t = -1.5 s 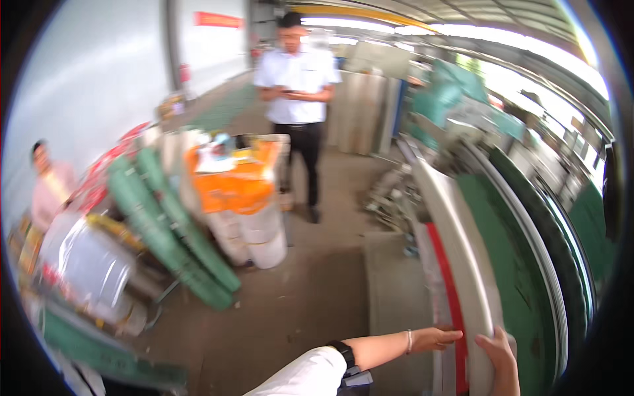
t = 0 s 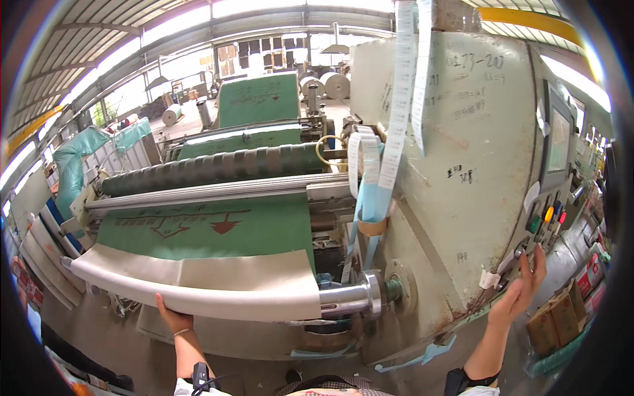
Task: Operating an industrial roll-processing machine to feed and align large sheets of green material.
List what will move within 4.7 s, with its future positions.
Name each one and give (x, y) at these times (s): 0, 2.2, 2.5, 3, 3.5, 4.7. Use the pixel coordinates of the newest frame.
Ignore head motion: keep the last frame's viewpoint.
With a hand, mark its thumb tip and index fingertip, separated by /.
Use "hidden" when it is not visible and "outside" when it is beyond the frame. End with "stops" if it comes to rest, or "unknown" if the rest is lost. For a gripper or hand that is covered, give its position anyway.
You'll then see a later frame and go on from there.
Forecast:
left hand: (155, 295)/(166, 288) (158, 296)/(169, 289) (157, 295)/(169, 289) (164, 305)/(166, 304) (183, 263)/(170, 248) (250, 386)/(248, 374)
right hand: (521, 281)/(529, 252) (541, 263)/(549, 245) stops

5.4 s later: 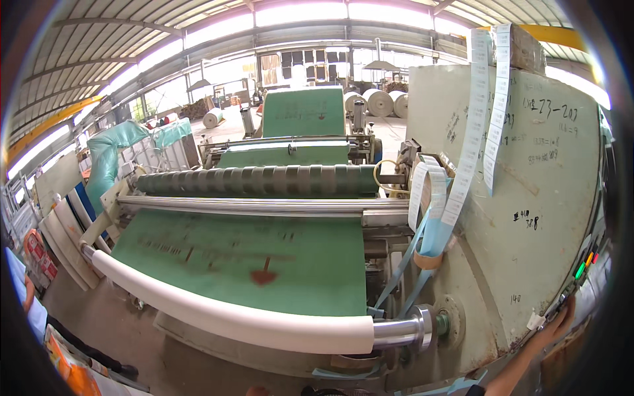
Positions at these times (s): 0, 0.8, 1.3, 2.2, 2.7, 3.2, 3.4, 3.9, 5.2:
left hand: outside/(264, 394) (269, 394)/(267, 387) (270, 390)/(266, 387) outside/(270, 392) outside/(272, 394) outside/(271, 395) outside/(271, 392) outside/(273, 395) (233, 363)/(221, 359)
right hand: (566, 310)/(573, 298) (576, 298)/(584, 282) (576, 298)/(582, 285) unknown

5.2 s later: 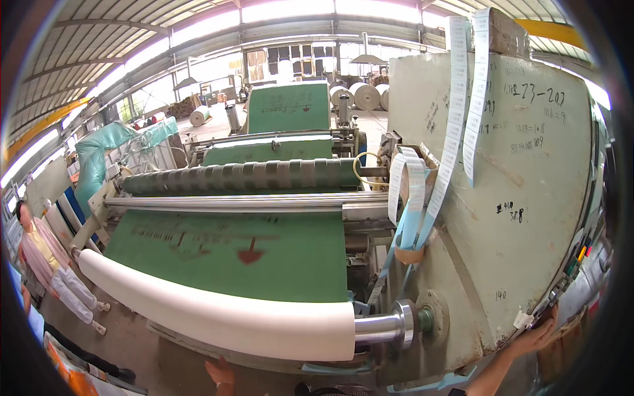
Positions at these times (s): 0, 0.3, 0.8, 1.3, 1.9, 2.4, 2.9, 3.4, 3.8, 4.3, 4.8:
roll of green printed sheet with white backing: (200, 317) (200, 317) (192, 314) (154, 306) (142, 301) (132, 301) (155, 308) (191, 312) stops
looped label strip with blue backing: (413, 178) (413, 178) (413, 178) (413, 178) (413, 178) (413, 178) (413, 178) (413, 178) (409, 184) (407, 183) (397, 171)
left hand: (217, 364)/(205, 361) (185, 350)/(162, 340) (192, 339)/(166, 316) (164, 329)/(146, 306) (178, 309)/(173, 288) (182, 307)/(178, 287) (170, 305)/(167, 288) (305, 234)/(307, 228) (409, 193)/(398, 194) (409, 198)/(404, 203) (411, 193)/(392, 197)
right hand: (550, 316)/(555, 301) (549, 314)/(556, 298) (474, 378)/(500, 353) (321, 350)/(343, 337) (291, 318)/(298, 306) (271, 324)/(281, 309) (260, 328)/(269, 312) (307, 310)/(310, 295) (413, 220)/(421, 212) (416, 210)/(423, 202) (429, 206)/(443, 177)

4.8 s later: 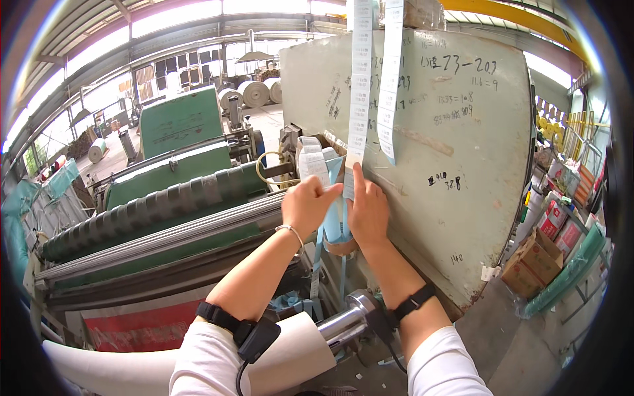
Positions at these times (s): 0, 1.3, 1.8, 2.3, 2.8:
roll of green printed sheet with white backing: (166, 376) (203, 377) (185, 388) (138, 384) (117, 388)
looped label strip with blue backing: (315, 168) (299, 193) stops
left hand: (336, 188)/(317, 197) (135, 364)/(129, 343) (117, 376)/(101, 359) outside/(110, 382) (112, 377)/(97, 356)
right hand: (357, 196)/(366, 165) (288, 357)/(296, 347) (272, 339)/(271, 335) (322, 391)/(310, 386) (365, 395)/(386, 391)

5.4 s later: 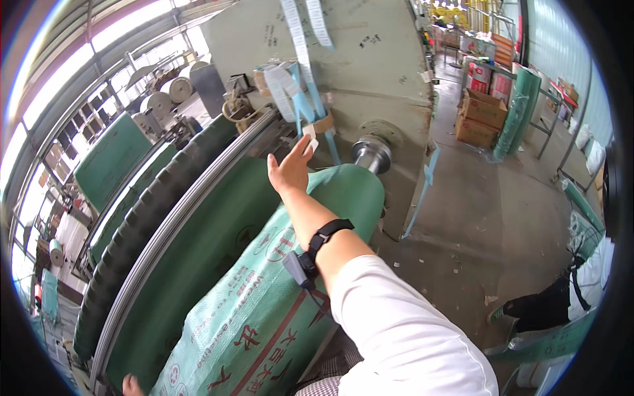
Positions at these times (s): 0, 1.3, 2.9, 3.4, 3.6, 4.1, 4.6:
roll of green printed sheet with white backing: (266, 297) (266, 329) (248, 323) (198, 391) outside hidden outside
small white sticker: (309, 130) (263, 232) (322, 268) (322, 268) (322, 268) hidden hidden
small white sticker: (314, 145) (278, 223) (361, 218) (361, 218) (361, 218) hidden hidden
left hand: (145, 377)/(144, 370) (211, 373)/(201, 344) outside outside outside unknown
right hand: (283, 157)/(320, 134) (272, 288)/(258, 242) (398, 167)/(396, 162) unknown

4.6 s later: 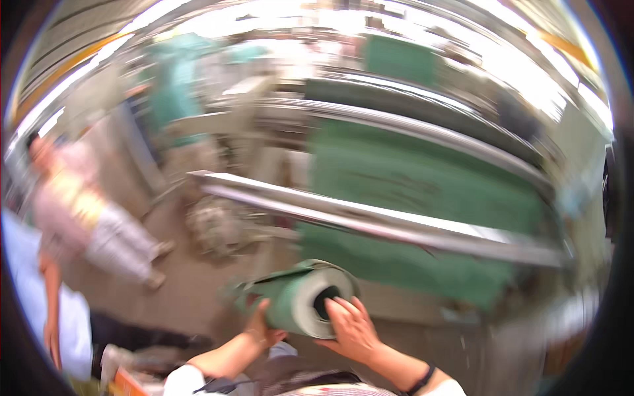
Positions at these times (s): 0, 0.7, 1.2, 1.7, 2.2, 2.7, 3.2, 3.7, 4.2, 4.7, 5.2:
green printed sheet with white backing: (416, 203) (416, 203) (416, 203) (397, 194) (413, 231) (419, 251) (397, 189) (402, 216) (401, 211) (393, 198) (376, 197)
left hand: (267, 299)/(279, 306) outside (453, 335)/(453, 330) (370, 320)/(366, 317) (380, 322)/(366, 325) (254, 334)/(268, 311) (496, 194)/(490, 165) (508, 249)/(494, 227) (508, 249)/(493, 229) (511, 243)/(495, 224) (511, 242)/(506, 237)

